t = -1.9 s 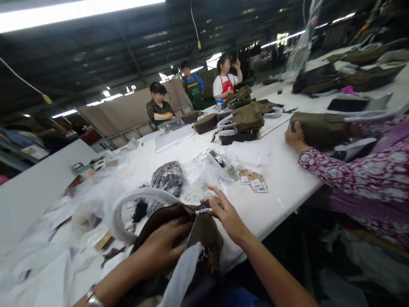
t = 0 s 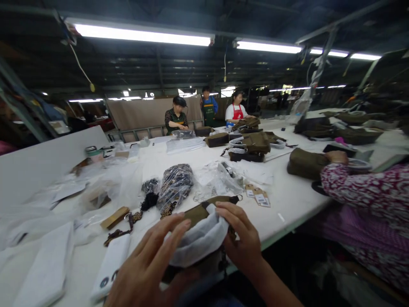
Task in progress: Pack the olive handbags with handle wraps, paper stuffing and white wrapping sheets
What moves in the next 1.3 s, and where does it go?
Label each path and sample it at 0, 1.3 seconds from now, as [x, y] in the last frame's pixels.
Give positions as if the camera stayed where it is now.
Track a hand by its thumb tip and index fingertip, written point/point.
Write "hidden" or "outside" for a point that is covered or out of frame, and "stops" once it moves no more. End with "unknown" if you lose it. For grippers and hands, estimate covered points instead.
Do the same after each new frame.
olive handbag with white-wrapped handles: [199, 237] [183, 249]
left hand: [178, 261]/[181, 223] [178, 189]/[180, 178]
right hand: [224, 225]/[220, 210] [198, 213]/[193, 193]

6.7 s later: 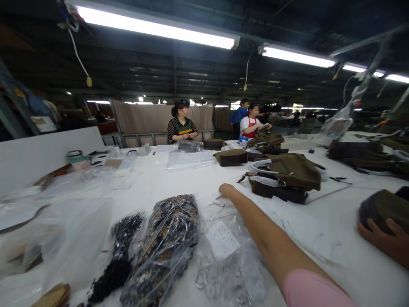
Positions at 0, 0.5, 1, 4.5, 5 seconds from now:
small white wrapping sheet: [222, 201] [231, 185] hidden hidden hidden
right hand: [218, 194]/[218, 190] [218, 173]/[220, 176] unknown

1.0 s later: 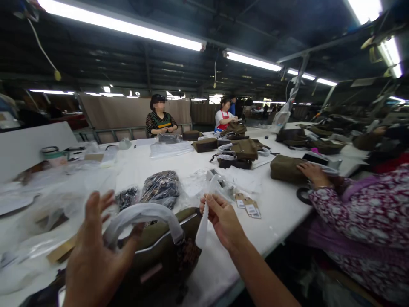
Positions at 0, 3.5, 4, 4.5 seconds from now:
small white wrapping sheet: [203, 226] hidden outside [223, 273]
right hand: [207, 195]/[204, 198] [391, 158]/[357, 161] outside [236, 275]/[228, 273]

